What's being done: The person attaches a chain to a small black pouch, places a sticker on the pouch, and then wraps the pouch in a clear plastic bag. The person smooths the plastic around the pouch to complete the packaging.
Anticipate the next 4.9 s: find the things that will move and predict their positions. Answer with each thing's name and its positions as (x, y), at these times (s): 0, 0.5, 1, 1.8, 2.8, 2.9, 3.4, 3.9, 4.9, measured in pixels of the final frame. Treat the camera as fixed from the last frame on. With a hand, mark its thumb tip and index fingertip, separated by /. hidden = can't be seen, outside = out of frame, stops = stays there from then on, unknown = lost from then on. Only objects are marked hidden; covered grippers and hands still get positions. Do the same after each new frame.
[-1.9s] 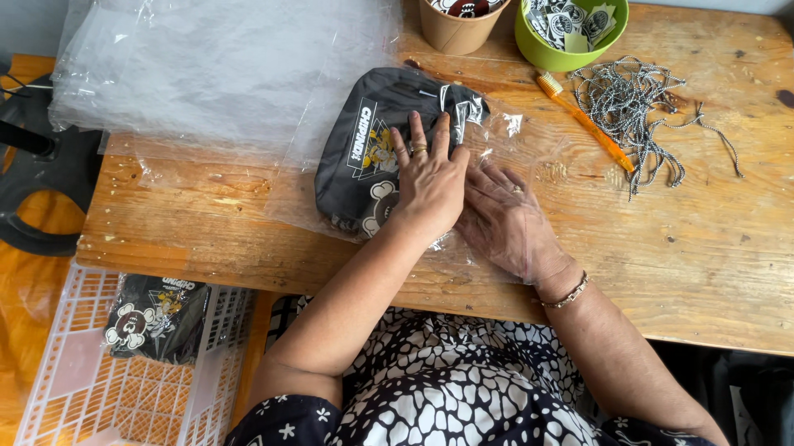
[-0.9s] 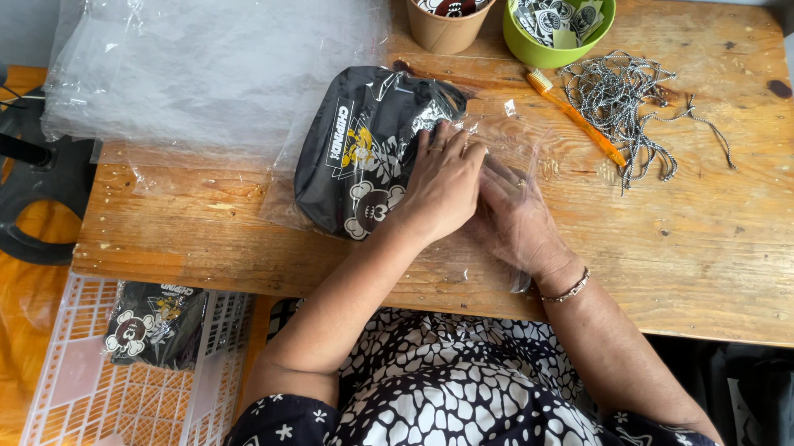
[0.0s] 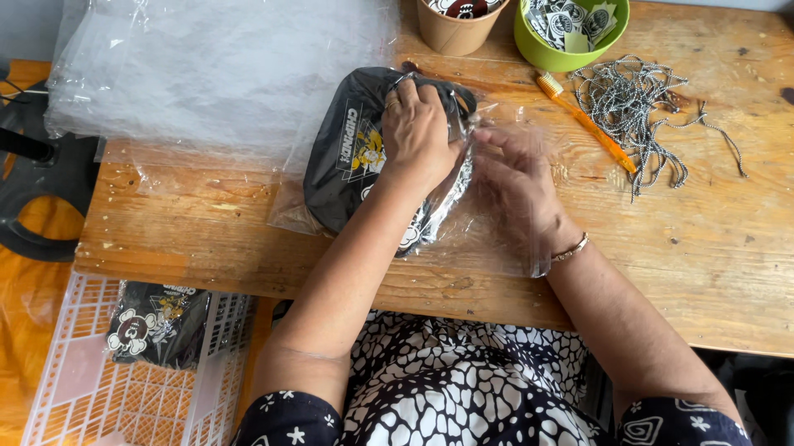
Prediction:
black printed pouch with skull tag: (382, 156) (381, 157) (386, 158) (392, 161) (389, 167) stops
left hand: (462, 144)/(428, 100) (437, 139)/(431, 134) (441, 130)/(427, 125) (445, 134)/(437, 134) (463, 150)/(443, 144) (460, 151)/(442, 146) (447, 141)/(436, 136) (452, 140)/(441, 139) (460, 151)/(444, 143)
right hand: (475, 161)/(474, 138) (473, 164)/(457, 150) (472, 168)/(451, 129) (467, 141)/(484, 104) (454, 168)/(459, 129) (454, 167)/(458, 133) (458, 171)/(461, 144) (472, 168)/(468, 148) (470, 175)/(461, 142)

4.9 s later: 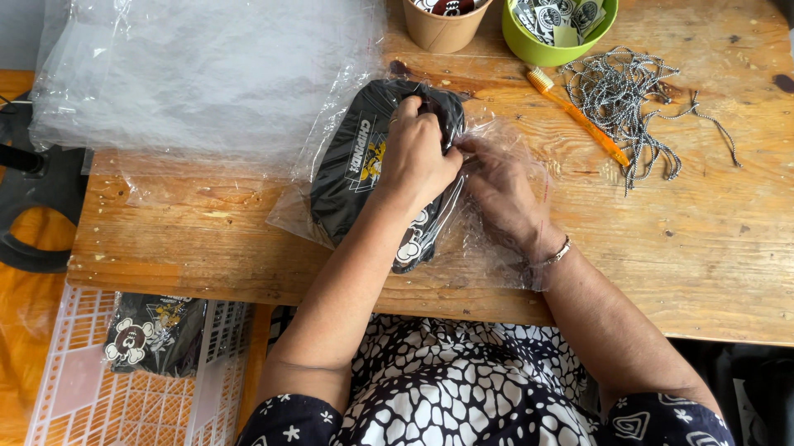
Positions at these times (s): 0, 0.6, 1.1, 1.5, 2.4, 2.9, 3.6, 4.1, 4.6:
black printed pouch with skull tag: (385, 171) (384, 173) (385, 173) (390, 174) (396, 172) (396, 169) (399, 168) stops
clear plastic bag: (409, 181) (408, 180) (409, 180) (409, 181) (420, 178) (429, 179) (439, 173) (442, 177) (435, 177)
left hand: (453, 151)/(436, 144) (444, 147)/(425, 125) (448, 150)/(431, 128) (454, 153)/(439, 138) (487, 138)/(461, 126) (475, 145)/(483, 126) (481, 163)/(487, 115) (487, 153)/(481, 108) (476, 136)/(479, 106)
right hand: (463, 175)/(453, 142) (470, 179)/(463, 138) (466, 180)/(456, 137) (459, 146)/(460, 122) (455, 186)/(458, 162) (476, 214)/(490, 202) (572, 188)/(551, 162) (473, 213)/(478, 161) (487, 220)/(497, 167)

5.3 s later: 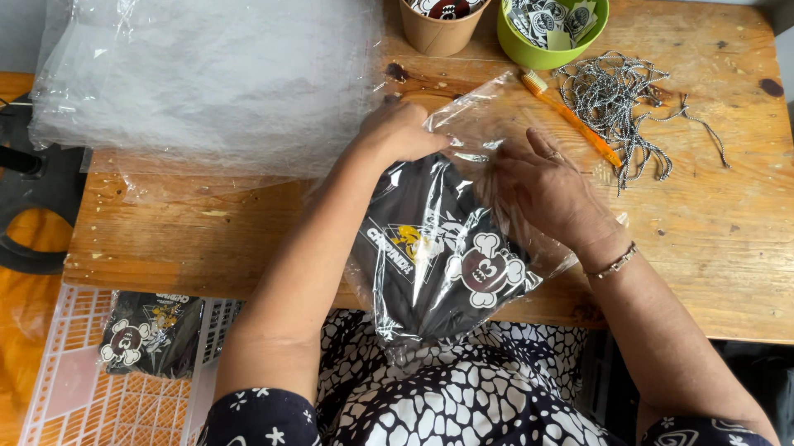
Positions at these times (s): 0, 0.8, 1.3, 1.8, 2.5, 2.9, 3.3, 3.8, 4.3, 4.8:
black printed pouch with skull tag: (437, 248) (430, 245) (426, 240) (429, 242) (429, 235) stops
clear plastic bag: (465, 221) (452, 220) (450, 209) stops
left hand: (451, 147)/(423, 136) (478, 170)/(439, 137) (475, 166)/(451, 140) (470, 174)/(451, 145) (467, 181)/(450, 140) (467, 182)/(455, 137) (465, 174)/(458, 138) (466, 177)/(453, 137) (464, 169)/(454, 129) (434, 145)/(420, 109)
right hand: (512, 189)/(488, 161) (467, 181)/(461, 142) (494, 159)/(494, 120) (474, 192)/(466, 155) (453, 128)/(457, 90) (432, 138)/(432, 106) (433, 172)/(428, 129) (490, 174)/(490, 133) (499, 177)/(502, 137) (483, 199)/(481, 163)

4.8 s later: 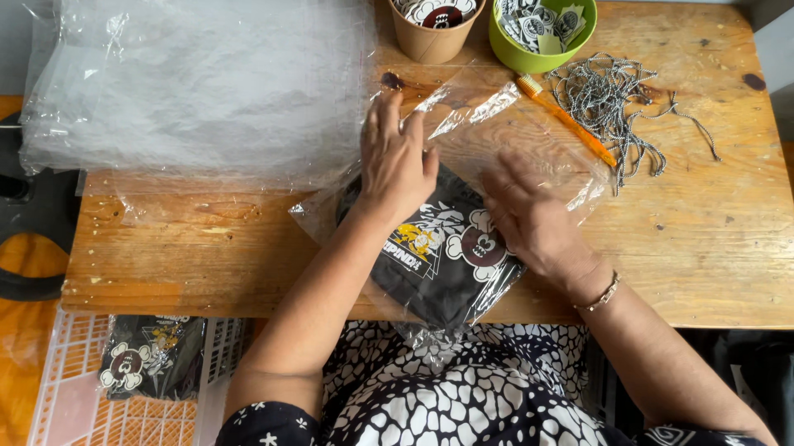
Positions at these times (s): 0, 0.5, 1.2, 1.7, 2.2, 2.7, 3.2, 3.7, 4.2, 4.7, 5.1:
black printed pouch with skull tag: (431, 243) (440, 237) (452, 186) (458, 183) (466, 192) (476, 200) (507, 99) (488, 156) (480, 163) (473, 175) (471, 184)
clear plastic bag: (453, 216) (452, 212) (460, 138) (467, 127) (469, 151) (480, 158) (520, 62) (496, 115) (481, 130) (476, 167) (472, 177)
left hand: (434, 151)/(419, 116) (423, 140)/(405, 143) (357, 94)/(353, 101) (378, 101)/(379, 106) (376, 100)/(380, 107) (379, 111)/(390, 115) (379, 88)/(391, 82) (376, 149)/(386, 136) (374, 134)/(389, 143) (375, 157)/(393, 167) (387, 176)/(386, 181)
right hand: (487, 203)/(483, 167) (500, 198)/(499, 179) (555, 125)/(546, 122) (557, 97)/(558, 97) (576, 95)/(571, 114) (610, 95)/(600, 108) (690, 78)/(689, 68) (613, 162)/(609, 157) (612, 142)/(590, 155) (583, 159)/(570, 171) (567, 153)/(553, 160)

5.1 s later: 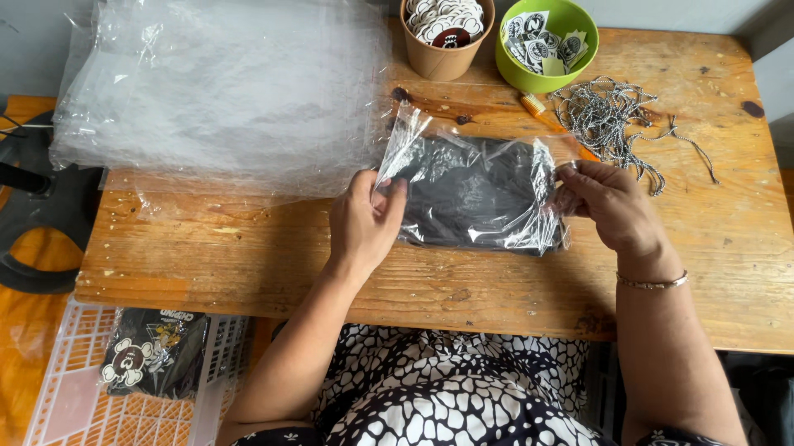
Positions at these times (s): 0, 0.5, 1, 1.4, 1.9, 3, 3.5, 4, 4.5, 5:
black printed pouch with skull tag: (474, 195) (473, 191) (473, 189) (473, 186) (476, 188) (473, 185) (473, 178) (469, 183) stops
left hand: (393, 183)/(392, 188) (388, 170)/(383, 185) (402, 144)/(394, 155) (393, 129)/(393, 149) (393, 136)/(387, 150) (516, 183)/(512, 144) (519, 183)/(505, 121) (512, 176)/(494, 123) (525, 199)/(494, 119) (520, 188)/(490, 122)
right hand: (567, 170)/(554, 175) (577, 154)/(560, 161) (617, 127)/(558, 141) (571, 120)/(554, 149) (593, 117)/(562, 152) (563, 121)/(532, 159) (559, 153)/(546, 158) (547, 209)/(527, 182) (557, 213)/(547, 167) (556, 243)/(572, 232)

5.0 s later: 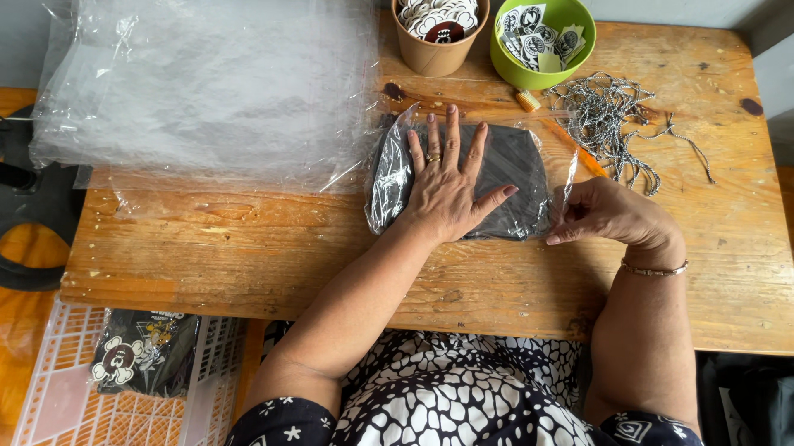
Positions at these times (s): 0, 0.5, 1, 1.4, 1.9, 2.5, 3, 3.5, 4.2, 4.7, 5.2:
black printed pouch with skull tag: (459, 181) (460, 180) (459, 178) (458, 178) (459, 177) (470, 193) stops
clear plastic bag: (469, 176) (470, 175) (466, 174) (463, 176) (460, 174) (467, 191) stops
left hand: (512, 189)/(483, 121) (514, 194)/(483, 122) (516, 195)/(481, 121) (503, 191)/(476, 128) (502, 202)/(461, 124) (444, 154)/(437, 121) (418, 133)/(399, 147) (405, 188)/(389, 188) (395, 167)/(397, 175) (405, 165)/(404, 168) (408, 159)/(392, 173)
right hand: (548, 244)/(565, 233) (559, 237)/(566, 237) (556, 165)/(565, 195) (484, 174)/(485, 136) (476, 144)/(481, 117) (491, 166)/(508, 148) (498, 163)/(508, 139) (490, 161)/(508, 145) stops

